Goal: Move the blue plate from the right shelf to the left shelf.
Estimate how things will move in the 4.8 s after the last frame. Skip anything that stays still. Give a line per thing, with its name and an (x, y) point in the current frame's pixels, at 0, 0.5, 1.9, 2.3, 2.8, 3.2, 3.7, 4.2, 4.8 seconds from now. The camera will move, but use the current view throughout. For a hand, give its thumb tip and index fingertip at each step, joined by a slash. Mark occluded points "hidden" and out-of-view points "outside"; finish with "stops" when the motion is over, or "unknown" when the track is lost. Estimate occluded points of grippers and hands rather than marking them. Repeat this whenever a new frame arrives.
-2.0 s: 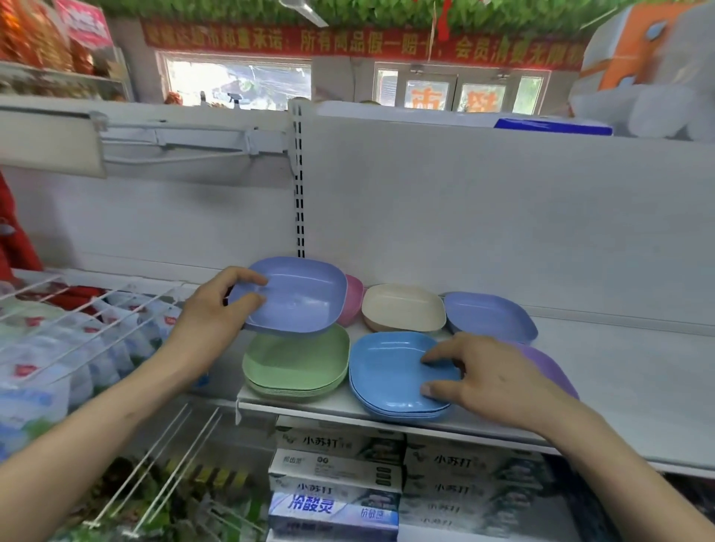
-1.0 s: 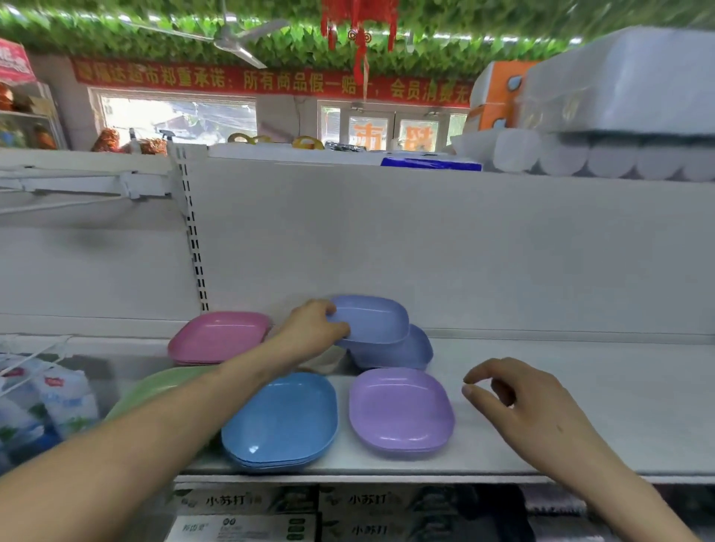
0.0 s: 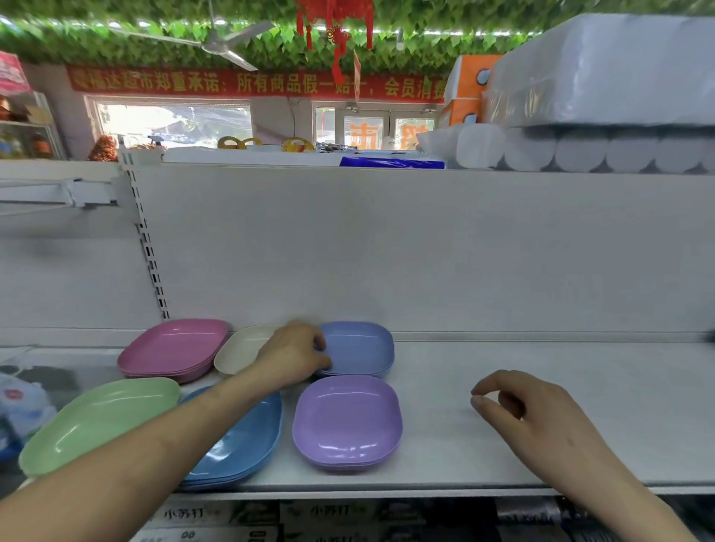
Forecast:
left hand: (328, 363)/(324, 350) (427, 327)/(428, 324) outside outside outside outside outside outside outside
right hand: (477, 402)/(478, 407) (599, 412)/(598, 420) outside outside outside outside outside outside outside

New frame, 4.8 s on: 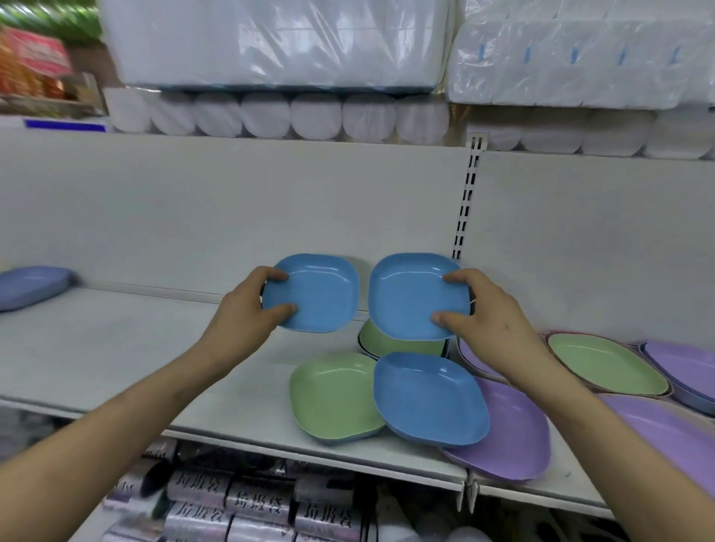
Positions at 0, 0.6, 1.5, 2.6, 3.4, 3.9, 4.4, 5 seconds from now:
blue plastic plate: (312, 293) (21, 320) outside outside outside outside outside outside
blue plastic plate: (418, 296) (127, 306) outside outside outside outside outside outside
left hand: (292, 303)/(287, 279) (0, 341)/outside outside outside outside outside outside outside
right hand: (437, 312)/(446, 277) (191, 319)/(203, 274) outside outside outside outside outside outside

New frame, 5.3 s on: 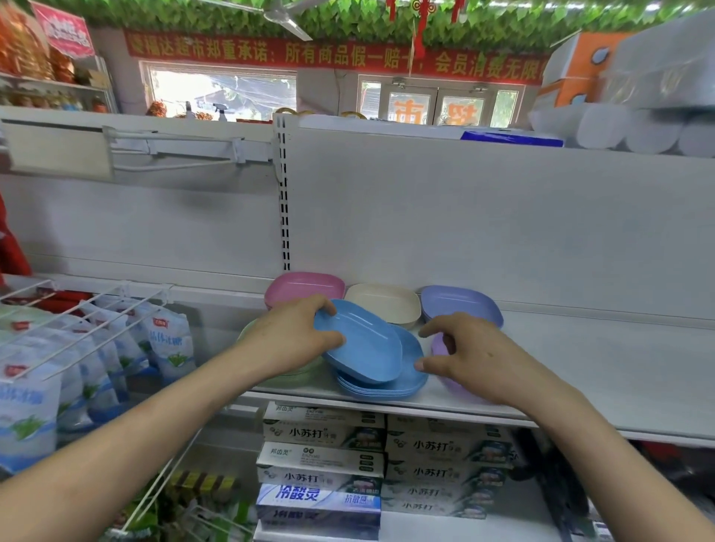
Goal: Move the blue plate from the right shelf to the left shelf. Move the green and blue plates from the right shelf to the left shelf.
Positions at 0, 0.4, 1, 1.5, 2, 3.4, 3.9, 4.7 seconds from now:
blue plastic plate: (360, 341) (382, 353) stops
left hand: (342, 334)/(335, 309) (364, 364)/(348, 340) (372, 388)/(349, 328) (369, 383)/(356, 318) (459, 349)/(451, 321) outside outside outside
right hand: (415, 357)/(418, 327) (442, 341)/(445, 324) (403, 372)/(412, 316) (396, 376)/(406, 326) (509, 361)/(507, 343) outside outside outside

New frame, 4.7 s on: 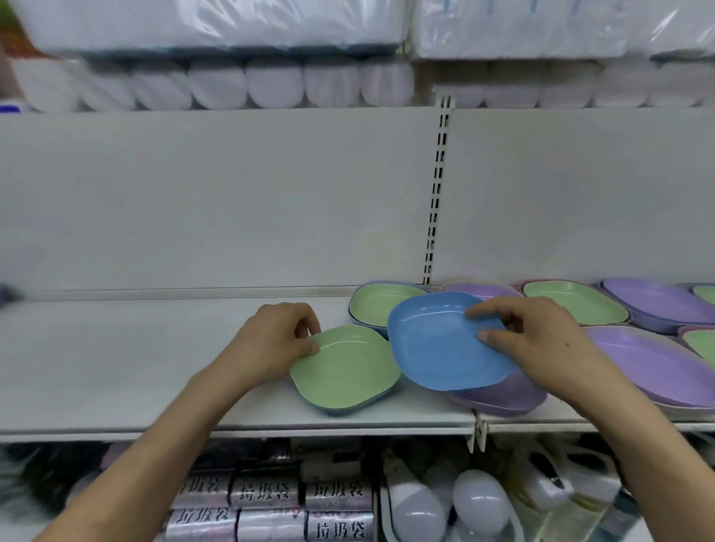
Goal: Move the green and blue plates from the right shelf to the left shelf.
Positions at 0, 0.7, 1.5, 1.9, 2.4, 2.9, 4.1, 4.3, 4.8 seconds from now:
blue plastic plate: (452, 341) (448, 324) (84, 381) outside outside outside outside outside outside
green plastic plate: (345, 367) (310, 317) outside hidden outside outside outside outside outside
left hand: (315, 345)/(316, 336) (249, 316)/(282, 290) outside unknown
right hand: (484, 331)/(468, 316) (477, 331)/(472, 302) (82, 423)/(78, 338) outside outside outside outside outside outside

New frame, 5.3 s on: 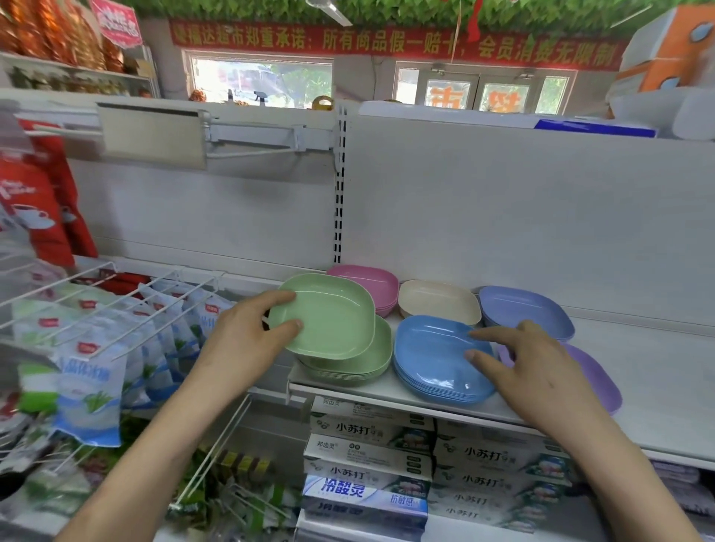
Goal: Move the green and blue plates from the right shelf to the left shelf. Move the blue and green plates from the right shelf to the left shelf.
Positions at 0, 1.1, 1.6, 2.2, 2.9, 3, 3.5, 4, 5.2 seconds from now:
green plastic plate: (323, 316) (345, 340) (351, 334) stops
left hand: (299, 318)/(295, 289) (325, 319)/(321, 302) (498, 353)/(506, 336) outside outside outside outside outside outside
right hand: (469, 349)/(467, 330) (482, 354)/(478, 342) (631, 396)/(619, 377) outside outside outside outside outside outside

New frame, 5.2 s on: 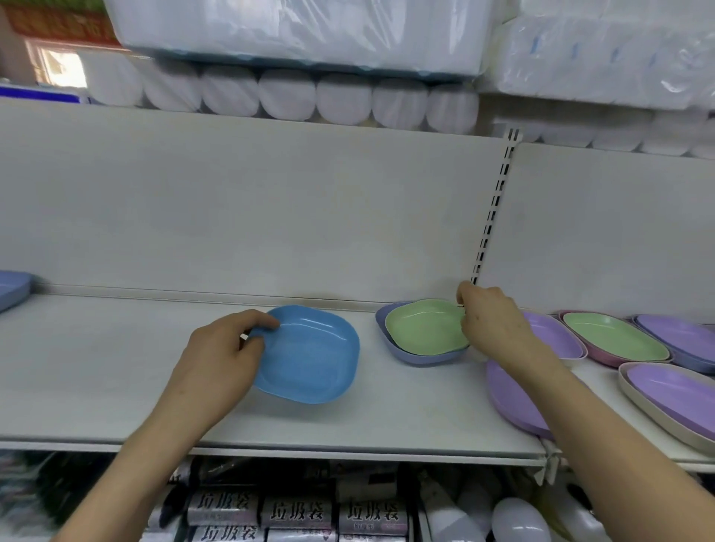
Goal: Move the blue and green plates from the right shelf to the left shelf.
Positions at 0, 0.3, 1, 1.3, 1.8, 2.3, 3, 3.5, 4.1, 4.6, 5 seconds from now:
blue plastic plate: (304, 353) (301, 340) (194, 378) outside hidden hidden hidden outside outside outside outside
green plastic plate: (428, 326) (441, 298) (320, 334) (171, 386) outside outside outside outside outside outside outside
left hand: (249, 338)/(279, 325) (258, 340)/(273, 315) (165, 402)/(153, 358) outside unknown
right hand: (485, 316)/(470, 305) (494, 305)/(468, 290) (339, 367)/(344, 305) (196, 417)/(193, 342) outside outside outside outside outside outside outside

